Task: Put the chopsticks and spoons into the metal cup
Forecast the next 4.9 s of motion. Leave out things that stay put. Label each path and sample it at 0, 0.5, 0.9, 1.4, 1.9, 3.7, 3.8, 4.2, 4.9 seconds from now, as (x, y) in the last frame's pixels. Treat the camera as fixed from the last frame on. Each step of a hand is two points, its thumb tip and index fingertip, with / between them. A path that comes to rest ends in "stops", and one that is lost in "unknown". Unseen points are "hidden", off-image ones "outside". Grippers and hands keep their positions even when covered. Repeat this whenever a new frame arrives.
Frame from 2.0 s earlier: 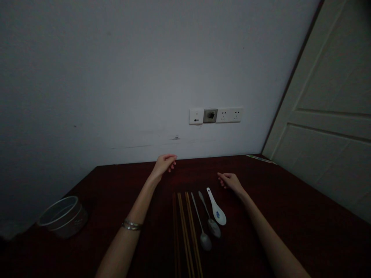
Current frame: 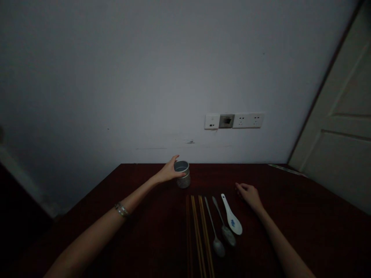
metal cup: (183, 175) (204, 175) (207, 176) (208, 177) (208, 177) (206, 184) stops
left hand: (185, 175)/(179, 156) (207, 176)/(201, 157) (209, 178)/(203, 159) (208, 181)/(204, 161) (208, 182)/(203, 160) (193, 209)/(189, 206) (193, 209)/(189, 206) (193, 209)/(187, 207) (193, 214)/(187, 209)

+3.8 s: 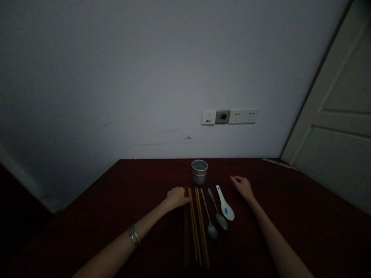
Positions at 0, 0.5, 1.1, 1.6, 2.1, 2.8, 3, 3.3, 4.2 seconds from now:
pair of dark brown chopsticks: (186, 226) (186, 226) (183, 225) (181, 227) (179, 225) (198, 192) (200, 193) (201, 193) (204, 188)
left hand: (189, 199)/(185, 197) (189, 200)/(184, 198) (189, 204)/(184, 200) (188, 204)/(183, 200) (186, 203)/(182, 200) (202, 173)/(198, 172) (204, 177)/(199, 177) (203, 178)/(199, 177) (210, 179)/(211, 183)
right hand: (230, 176)/(230, 183) (230, 176)/(230, 183) (230, 177)/(230, 184) (230, 177)/(230, 184) (230, 176)/(230, 183) (203, 162)/(201, 159) (200, 164)/(200, 162) (201, 165)/(201, 162) (205, 164)/(205, 150)

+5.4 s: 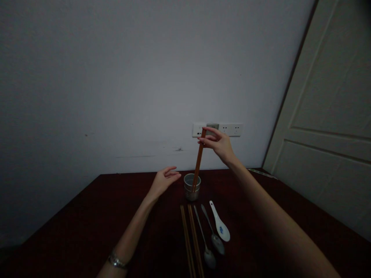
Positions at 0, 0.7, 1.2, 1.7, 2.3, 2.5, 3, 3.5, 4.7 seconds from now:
pair of dark brown chopsticks: (199, 161) (192, 160) (188, 165) (186, 167) (185, 168) (185, 168) (185, 168) (185, 169) (194, 170)
left hand: (181, 175)/(177, 168) (195, 192)/(183, 170) (193, 189)/(181, 170) (191, 189)/(180, 169) (191, 189)/(181, 170) (191, 189)/(181, 170) (191, 189)/(182, 170) (191, 190)/(182, 170) (173, 183)/(167, 176)
right hand: (202, 139)/(202, 128) (191, 146)/(192, 138) (188, 154)/(187, 147) (186, 157)/(186, 150) (184, 159)/(185, 150) (184, 158)/(186, 149) (184, 159)/(185, 152) (184, 161)/(186, 153) (218, 179)/(219, 173)

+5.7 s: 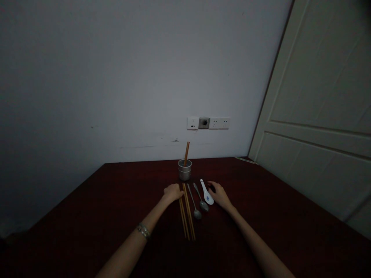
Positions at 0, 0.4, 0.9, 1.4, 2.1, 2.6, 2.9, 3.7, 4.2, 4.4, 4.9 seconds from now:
pair of light wooden chopsticks: (183, 212) (182, 211) (179, 202) (185, 181) (185, 176) (181, 176) (182, 180) (185, 180) (185, 177) (179, 159) (182, 149)
left hand: (182, 193)/(179, 192) (182, 192)/(179, 191) (180, 181)/(176, 183) (186, 161)/(183, 164) (184, 153)/(182, 149) (182, 155)/(183, 156) (185, 159)/(187, 158) (188, 162)/(190, 161) (186, 157)/(188, 156) (179, 140)/(179, 140) (184, 133)/(184, 134)
right hand: (210, 189)/(207, 182) (211, 186)/(209, 181) (212, 181)/(211, 178) (181, 176)/(178, 170) (182, 170)/(178, 168) (183, 168)/(179, 165) (185, 154)/(183, 148) (186, 154)/(184, 152) (191, 152)/(188, 146) (208, 147)/(206, 145) (220, 167)/(219, 168)

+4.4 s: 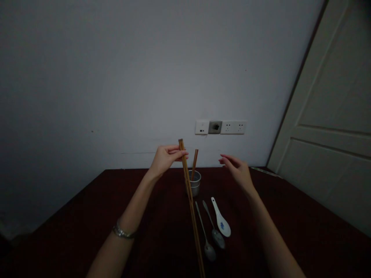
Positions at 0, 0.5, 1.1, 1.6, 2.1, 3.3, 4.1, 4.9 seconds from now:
pair of light wooden chopsticks: (186, 171) (190, 154) (190, 151) (190, 151) (190, 150) (192, 162) (193, 164) (193, 165)
left hand: (187, 152)/(187, 151) (193, 140)/(192, 141) (192, 137)/(191, 138) (190, 136)/(189, 137) (190, 137)/(189, 138) (192, 153)/(192, 153) (194, 159)/(194, 160) (182, 156)/(178, 154)
right hand: (224, 160)/(221, 156) (236, 181)/(234, 182) (221, 179)/(220, 171) (194, 186)/(200, 165) unknown

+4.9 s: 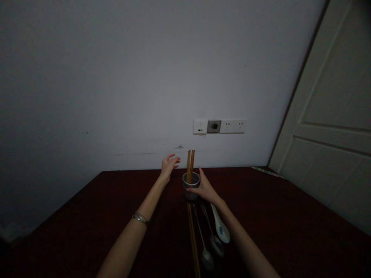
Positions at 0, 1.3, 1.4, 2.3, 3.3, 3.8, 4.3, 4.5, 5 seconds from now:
metal cup: (191, 186) (190, 198) stops
pair of tan wooden chopsticks: (193, 240) (193, 240) (193, 240) (190, 242) (191, 210) (194, 207) (194, 204) (193, 201) (181, 151)
left hand: (179, 158)/(176, 155) (194, 215)/(187, 214) unknown
right hand: (189, 190)/(199, 167) (227, 186)/(228, 181) (227, 186)/(228, 181) (229, 174)/(227, 171) (194, 177)/(192, 167) (196, 176)/(195, 167) (196, 176)/(194, 169) (197, 176)/(195, 166) (204, 174)/(205, 164)

